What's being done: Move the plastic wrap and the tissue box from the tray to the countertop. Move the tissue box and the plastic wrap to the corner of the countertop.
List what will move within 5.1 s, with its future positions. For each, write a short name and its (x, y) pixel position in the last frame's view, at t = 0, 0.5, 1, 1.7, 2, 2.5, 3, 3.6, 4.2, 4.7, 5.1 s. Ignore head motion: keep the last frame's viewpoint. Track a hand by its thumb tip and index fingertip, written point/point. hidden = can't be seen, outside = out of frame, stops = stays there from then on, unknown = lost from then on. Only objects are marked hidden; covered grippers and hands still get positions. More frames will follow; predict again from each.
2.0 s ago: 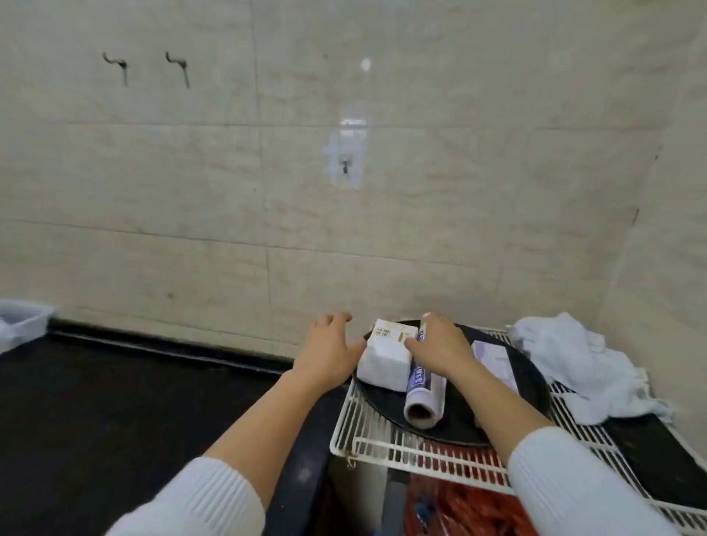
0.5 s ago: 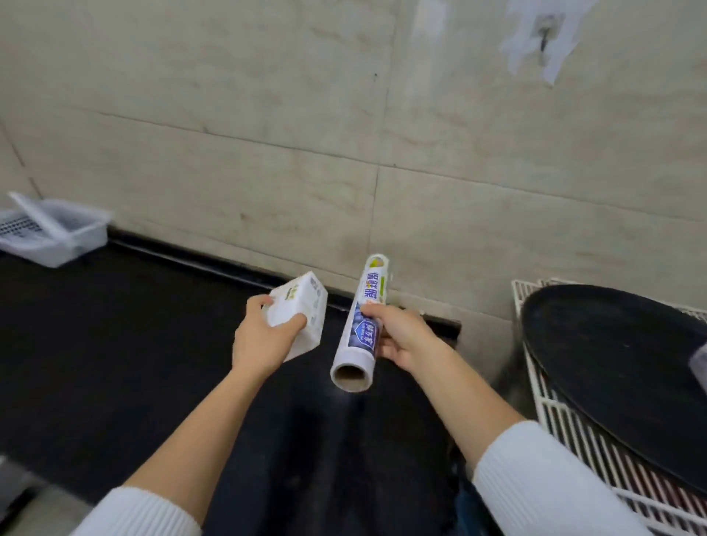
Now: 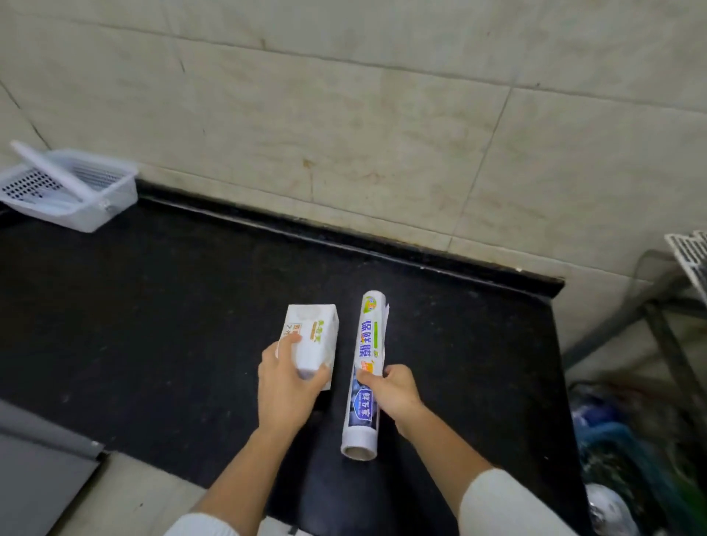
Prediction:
white rectangular tissue pack: (310, 343) (314, 354) (306, 355) (306, 355) (306, 355) (306, 355) (306, 355) (306, 355) (315, 350) (221, 334) (1, 331)
thick plastic wrap roll: (367, 374) (363, 376) (366, 377) (366, 377) (366, 377) (366, 377) (366, 377) (366, 377) (363, 375) (291, 347) (98, 328)
printed paper wrapper sleeve: (366, 370) (359, 373) (363, 388) (363, 388) (363, 388) (363, 388) (363, 388) (363, 388) (357, 372) (285, 342) (87, 325)
purple and white cardboard box: outside outside outside outside outside outside (482, 350) (425, 416) (433, 408) (433, 408) hidden
left hand: (325, 368)/(300, 335) (323, 370)/(305, 350) (432, 284)/(422, 267) outside outside outside (383, 376)/(384, 365) (307, 458)/(289, 425) (333, 384)/(309, 343) (224, 358)/(198, 320) outside
right hand: (356, 375)/(366, 379) (347, 381)/(375, 374) (475, 313)/(499, 298) outside outside outside (480, 360)/(509, 325) (407, 432)/(444, 401) (350, 379)/(382, 370) (272, 345)/(292, 346) (72, 327)/(102, 328)

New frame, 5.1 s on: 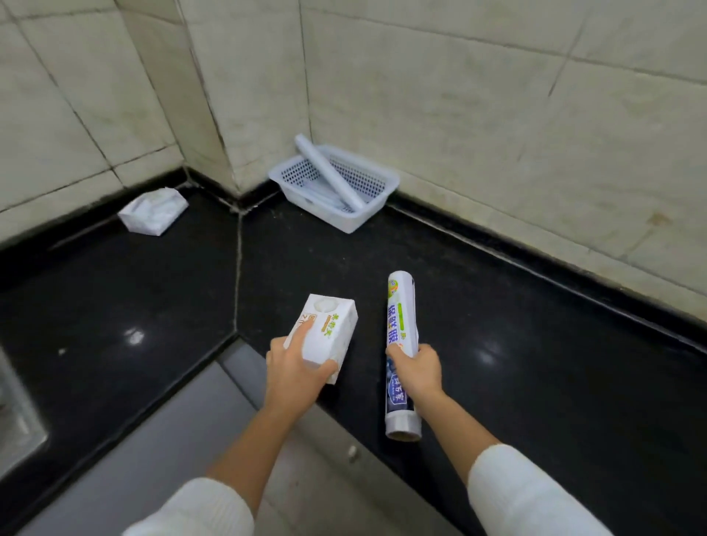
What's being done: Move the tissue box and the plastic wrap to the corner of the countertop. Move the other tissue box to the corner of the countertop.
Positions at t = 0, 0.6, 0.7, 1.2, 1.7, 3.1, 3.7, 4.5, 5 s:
white rectangular tissue pack: (325, 333) (224, 245) (216, 237) (196, 211) (189, 207) hidden hidden (185, 214) (185, 214)
thick plastic wrap roll: (402, 354) (283, 254) (274, 247) (246, 229) (237, 223) hidden hidden (245, 181) (245, 181)
printed paper wrapper sleeve: (399, 349) (285, 255) (277, 249) (253, 237) (243, 235) hidden hidden (244, 244) (244, 244)
purple and white cardboard box: hidden hidden hidden hidden hidden outside outside (402, 365) (314, 271)
left hand: (332, 360)/(308, 315) (226, 259)/(203, 230) (220, 251)/(196, 224) (195, 228)/(179, 200) (195, 227)/(184, 203) outside outside (354, 376)/(332, 350) (289, 253)/(294, 250)
right hand: (388, 349)/(400, 352) (276, 255)/(296, 260) (267, 248)/(289, 253) (246, 240)/(269, 240) (241, 235)/(273, 234) outside outside (392, 372)/(419, 354) (300, 272)/(325, 260)

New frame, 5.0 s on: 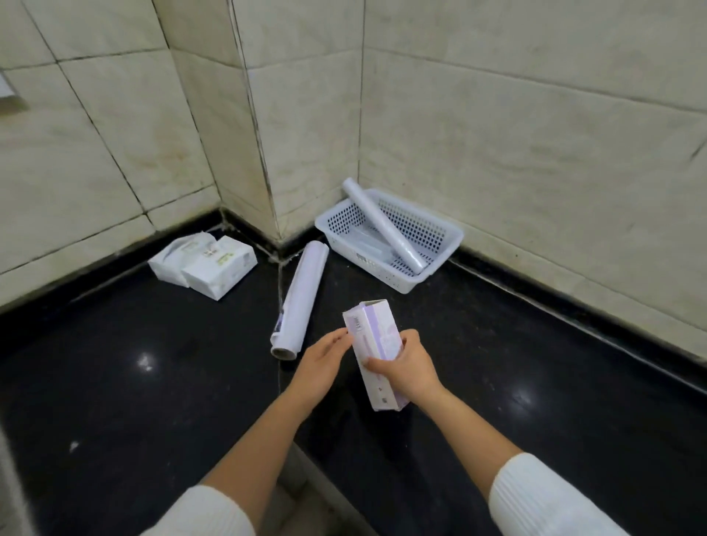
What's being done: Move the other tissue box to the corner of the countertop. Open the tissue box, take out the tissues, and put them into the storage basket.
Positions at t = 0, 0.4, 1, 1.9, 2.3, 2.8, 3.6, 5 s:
purple and white cardboard box: (377, 354) (330, 278) (318, 248) (329, 248) (328, 252) (328, 250) (335, 270) (378, 281)
bundle of clear bags with blue strip: hidden hidden hidden hidden hidden (353, 254) (361, 266) (470, 270)
left hand: (353, 337)/(355, 328) (335, 280)/(320, 251) (329, 275)/(319, 236) (333, 279)/(329, 239) (331, 287)/(330, 244) (336, 282)/(333, 242) (335, 299)/(341, 258) (360, 302)/(379, 269)
right hand: (364, 359)/(391, 340) (340, 302)/(339, 276) (336, 228)/(349, 233) (370, 249)/(362, 248) (356, 259)/(345, 256) (360, 261)/(351, 253) (346, 277)/(344, 259) (466, 294)/(466, 298)

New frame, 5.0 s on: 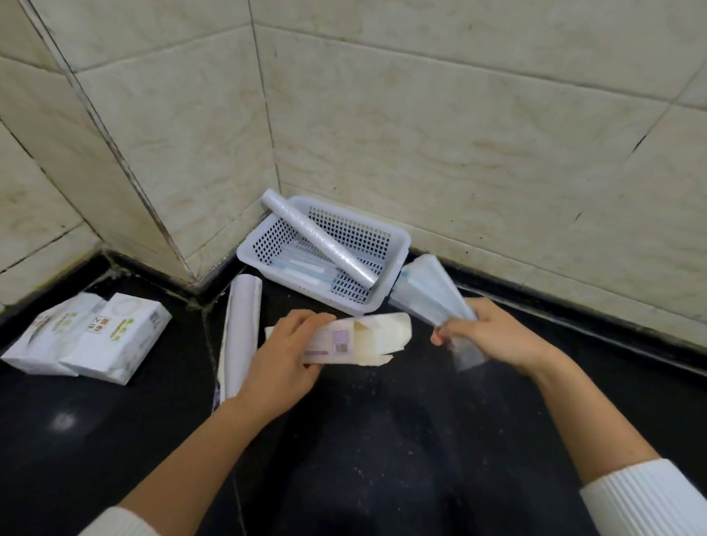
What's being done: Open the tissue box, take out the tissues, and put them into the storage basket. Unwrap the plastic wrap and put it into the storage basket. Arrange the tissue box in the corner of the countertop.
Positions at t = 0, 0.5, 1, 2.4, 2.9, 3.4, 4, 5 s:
thick plastic wrap roll: (240, 343) (240, 343) (240, 343) (214, 353) (234, 342) (287, 227) (301, 237) (315, 256)
printed paper wrapper sleeve: (224, 359) (224, 359) hidden (245, 393) (221, 372) (228, 304) stops
purple and white cardboard box: (335, 340) (406, 429) (359, 404) (359, 404) (359, 404) (359, 404) hidden hidden
bundle of clear bags with blue strip: (439, 306) (407, 303) (335, 259) (329, 283) stops
left hand: (316, 362)/(331, 317) (392, 467)/(398, 427) (305, 292)/(293, 265) (212, 394)/(213, 364) (194, 395)/(199, 359) (268, 284)/(256, 257) (275, 288)/(266, 258) (60, 355)/(45, 334)
right hand: (438, 333)/(440, 338) (404, 327)/(402, 321) (342, 273)/(353, 270) (223, 361)/(250, 371) (242, 348)/(262, 362) (299, 247)/(317, 244) (314, 264)/(328, 250) (125, 351)/(136, 318)

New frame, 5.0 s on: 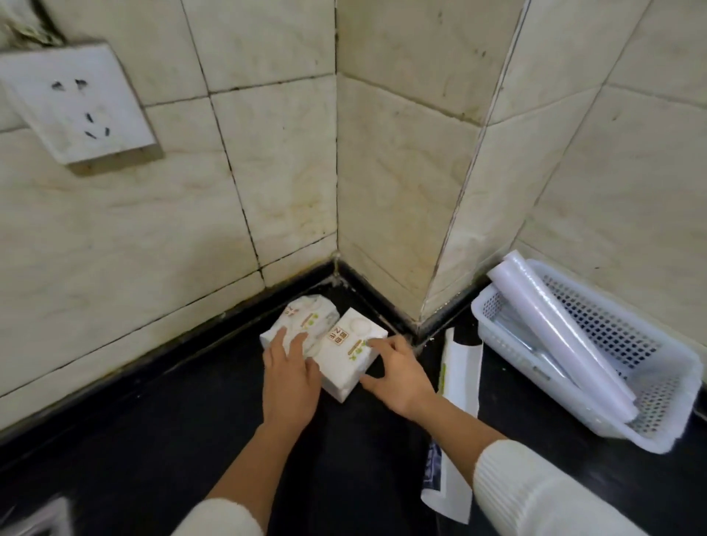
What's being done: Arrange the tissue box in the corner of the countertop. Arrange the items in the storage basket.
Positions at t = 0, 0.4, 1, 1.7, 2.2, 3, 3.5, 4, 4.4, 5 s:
white rectangular tissue pack: (348, 351) (344, 352) (340, 306) stops
crumpled white tissue pack: (300, 325) (303, 326) (316, 267) (322, 274) stops
thick plastic wrap roll: (563, 340) (563, 340) (563, 340) (563, 340) (563, 340) (548, 320) (547, 323) (572, 298) (565, 294) (579, 302)
bundle of clear bags with blue strip: (538, 356) (538, 356) (538, 356) (538, 356) (538, 356) (538, 356) (538, 356) (538, 356) (538, 356) (550, 380)
left hand: (310, 357)/(301, 331) (296, 352)/(288, 345) (304, 287)/(299, 286) (306, 288)/(303, 280) (321, 286)/(315, 265) (528, 352)/(509, 323) (531, 348)/(501, 323) (544, 346)/(506, 328) (532, 346)/(507, 332) (525, 338)/(519, 310)
right hand: (360, 376)/(368, 341) (340, 395)/(358, 340) (322, 336)/(346, 304) (329, 310)/(346, 289) (353, 321)/(365, 294) (568, 358)/(581, 340) (557, 355)/(571, 334) (582, 321)/(592, 305) (564, 337)/(586, 303) (578, 407)/(584, 390)

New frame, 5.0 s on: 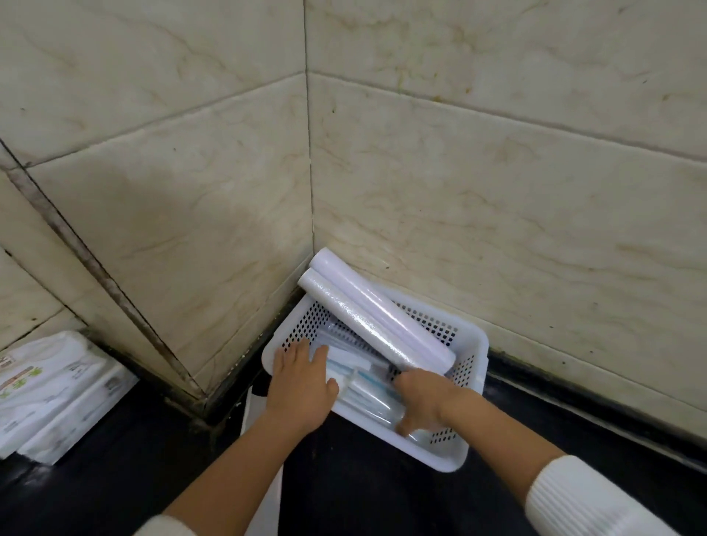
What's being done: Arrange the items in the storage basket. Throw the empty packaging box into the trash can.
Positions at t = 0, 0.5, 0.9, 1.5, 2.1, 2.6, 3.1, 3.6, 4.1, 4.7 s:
printed paper wrapper sleeve: (265, 497) (265, 497) (265, 497) (265, 497) (265, 497) (265, 497) outside outside hidden hidden
bundle of clear bags with blue strip: (376, 400) (371, 390) (414, 333) (345, 340) (330, 371) (344, 379) (344, 379) hidden hidden hidden
folded clear bags with white label: (348, 356) (359, 353) (386, 400) (398, 412) (398, 412) (398, 412) (398, 412) hidden hidden hidden
left hand: (331, 373)/(324, 338) (329, 374)/(348, 345) (353, 406)/(369, 371) (297, 343)/(305, 317) (299, 348)/(282, 316) (302, 498)/(256, 451) outside outside unknown
right hand: (394, 432)/(400, 406) (398, 403)/(397, 398) (421, 352)/(427, 359) (350, 363)/(361, 345) (337, 370)/(331, 361) (419, 478)/(420, 467) outside outside unknown

